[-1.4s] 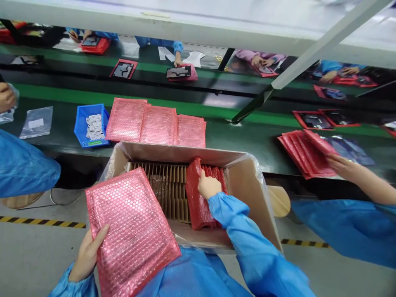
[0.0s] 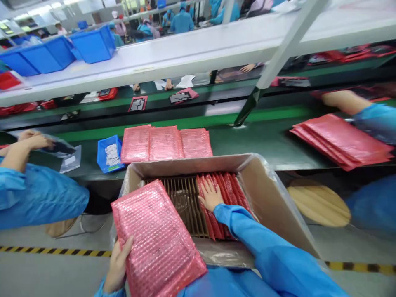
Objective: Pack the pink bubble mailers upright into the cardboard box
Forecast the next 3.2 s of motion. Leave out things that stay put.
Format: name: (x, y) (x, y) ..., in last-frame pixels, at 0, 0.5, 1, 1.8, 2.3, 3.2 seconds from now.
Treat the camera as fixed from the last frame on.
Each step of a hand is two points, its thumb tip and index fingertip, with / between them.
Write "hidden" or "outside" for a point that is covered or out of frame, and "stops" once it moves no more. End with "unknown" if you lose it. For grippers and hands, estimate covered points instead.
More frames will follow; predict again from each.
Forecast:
pink bubble mailer: (157, 239) (168, 237) (226, 208) (209, 211) (199, 210) hidden
pink bubble mailer: hidden hidden (155, 241) (154, 244) (160, 245) (204, 213)
left hand: (132, 234)/(134, 227) (141, 227)/(143, 219) (139, 225)/(137, 220) (142, 229)/(143, 220) (144, 226)/(147, 214) (199, 289)/(191, 284)
right hand: (201, 194)/(201, 189) (178, 230)/(172, 219) (236, 205)/(241, 203) (208, 210)/(209, 196) (184, 215)/(187, 217) (203, 212)/(204, 197)

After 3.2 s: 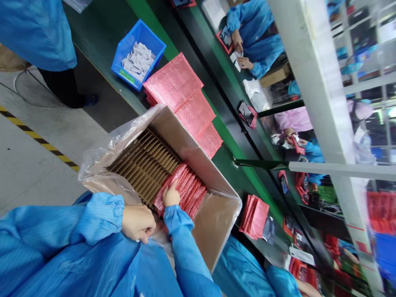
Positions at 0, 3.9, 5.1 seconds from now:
pink bubble mailer: (209, 140) (143, 204) (166, 184)
left hand: (144, 243)/(142, 239) (91, 188)/(94, 175) (95, 174)/(87, 169)

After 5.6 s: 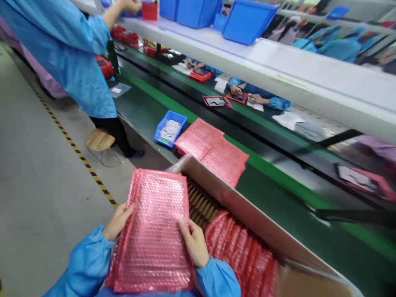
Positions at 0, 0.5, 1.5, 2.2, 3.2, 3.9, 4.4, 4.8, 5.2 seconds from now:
pink bubble mailer: (155, 231) (221, 251) (204, 234) hidden hidden hidden hidden hidden hidden
pink bubble mailer: hidden (149, 226) hidden (147, 223) (212, 249) (200, 228) (201, 227) (199, 225) hidden
pink bubble mailer: hidden hidden hidden hidden (150, 238) (151, 235) (150, 239) (156, 240) (194, 241)
right hand: (180, 215)/(175, 218) (239, 256)/(235, 257) (209, 227)/(217, 217) unknown

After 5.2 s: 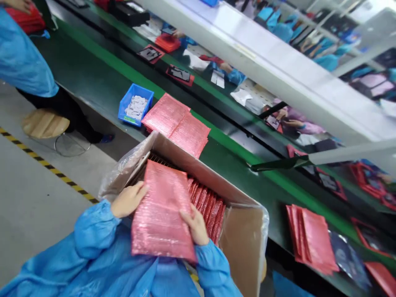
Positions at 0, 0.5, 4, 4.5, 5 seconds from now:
pink bubble mailer: (163, 211) (182, 211) (172, 188) hidden hidden
pink bubble mailer: (191, 135) (191, 135) hidden (193, 176) (133, 207)
left hand: (153, 190)/(152, 193) (148, 242)/(142, 232) (159, 193)/(161, 189) (160, 159)/(171, 168) (106, 192)/(108, 187)
right hand: (184, 211)/(179, 200) (189, 203)/(193, 195) unknown

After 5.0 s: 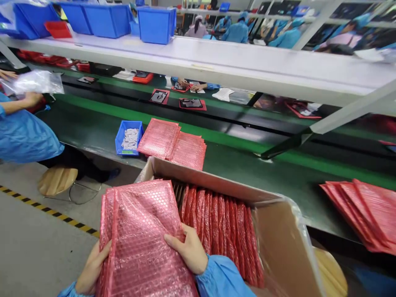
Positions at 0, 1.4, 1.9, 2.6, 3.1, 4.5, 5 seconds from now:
pink bubble mailer: hidden hidden (198, 225) (178, 217) hidden hidden hidden
pink bubble mailer: hidden hidden (114, 240) (117, 243) (135, 236) hidden hidden
pink bubble mailer: hidden hidden hidden hidden hidden (141, 234) (180, 227)
right hand: (162, 237)/(160, 228) (165, 202)/(168, 213) (203, 222)/(210, 221) (178, 213)/(183, 200) (150, 216)/(151, 224) (166, 214)/(165, 210) (190, 217)/(202, 204)

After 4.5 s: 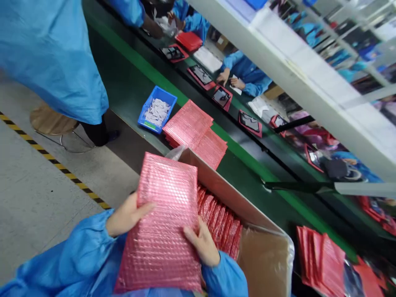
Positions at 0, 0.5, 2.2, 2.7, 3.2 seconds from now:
pink bubble mailer: (163, 227) (191, 226) (178, 194) (178, 194) hidden
pink bubble mailer: (210, 148) (210, 148) hidden (218, 147) (196, 213)
left hand: (156, 205)/(157, 195) (145, 200)/(161, 181) (143, 196)/(159, 184) (143, 194)/(156, 184) (171, 193)/(176, 191)
right hand: (190, 213)/(182, 205) (205, 221)/(214, 210) unknown

